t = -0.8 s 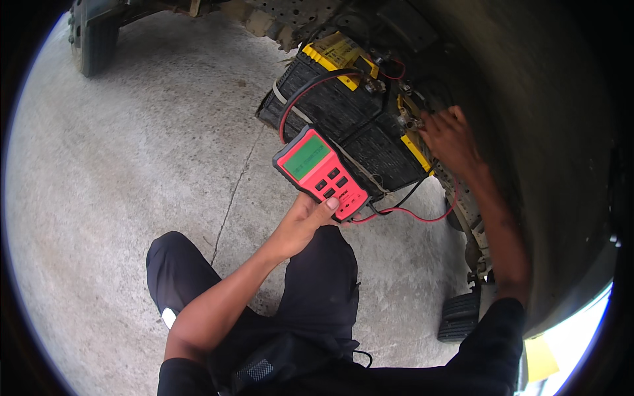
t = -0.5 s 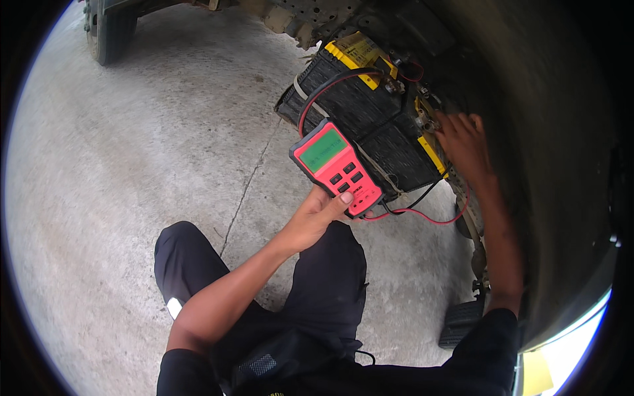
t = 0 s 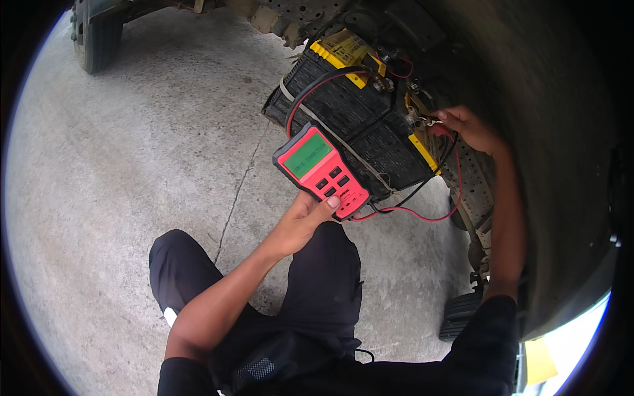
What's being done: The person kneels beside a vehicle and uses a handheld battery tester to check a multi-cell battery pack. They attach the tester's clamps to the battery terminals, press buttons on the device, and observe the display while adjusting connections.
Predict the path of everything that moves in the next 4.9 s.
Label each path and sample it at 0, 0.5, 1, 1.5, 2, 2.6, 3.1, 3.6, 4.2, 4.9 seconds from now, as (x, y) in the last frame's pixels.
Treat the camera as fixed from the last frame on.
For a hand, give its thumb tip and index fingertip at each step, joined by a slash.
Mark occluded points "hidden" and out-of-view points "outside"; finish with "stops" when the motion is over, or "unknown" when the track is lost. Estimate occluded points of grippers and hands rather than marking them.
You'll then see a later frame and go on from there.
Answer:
red tester clamp with lead: (436, 127) (440, 125) (432, 107) (425, 100) (416, 93) (426, 97) stops
left hand: (335, 196)/(344, 182) (339, 199)/(353, 186) (342, 203)/(354, 189) (344, 203)/(355, 190) (335, 192)/(348, 185) (342, 198)/(346, 181) (340, 195)/(346, 180) (334, 198)/(341, 184) stops
right hand: (436, 115)/(430, 123) (433, 111)/(432, 121) (430, 100)/(440, 107) (421, 120)/(419, 107) (417, 103)/(427, 100) (396, 115)/(404, 103) (343, 184)/(345, 148) (342, 192)/(345, 155) stops

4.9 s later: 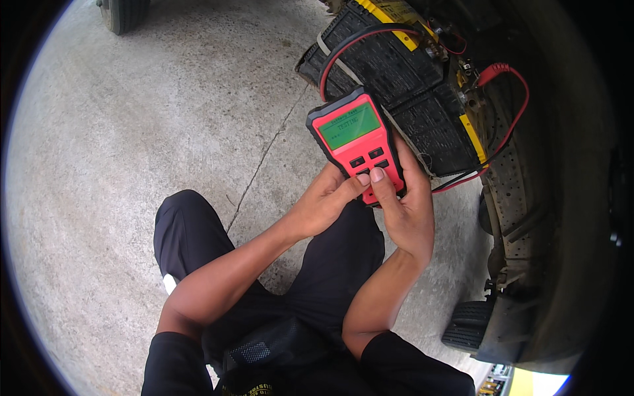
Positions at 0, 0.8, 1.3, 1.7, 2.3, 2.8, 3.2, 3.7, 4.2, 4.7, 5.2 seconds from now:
red handheld battery tester: (357, 145) (363, 128) (362, 136) (365, 142) (384, 126) (406, 84) (434, 106) (439, 150) (426, 143) (446, 160) (441, 183)
left hand: (365, 175)/(375, 159) (371, 158)/(381, 144) (373, 159)/(381, 148) (376, 167)/(385, 155) (392, 150)/(396, 140) (411, 127)/(406, 84) (430, 153)/(430, 95) (435, 204)/(433, 144) (422, 200)/(419, 142) (448, 218)/(452, 156) (446, 236)/(454, 175)
right hand: (376, 166)/(384, 125) (331, 351)/(333, 334) (333, 356)/(341, 350) (387, 375)/(392, 371) (406, 305)/(404, 304) (475, 100)/(450, 69) (475, 161)/(489, 93) (451, 208)/(484, 126) (446, 200)/(472, 121) (456, 222)/(492, 132) (455, 234)/(490, 152)

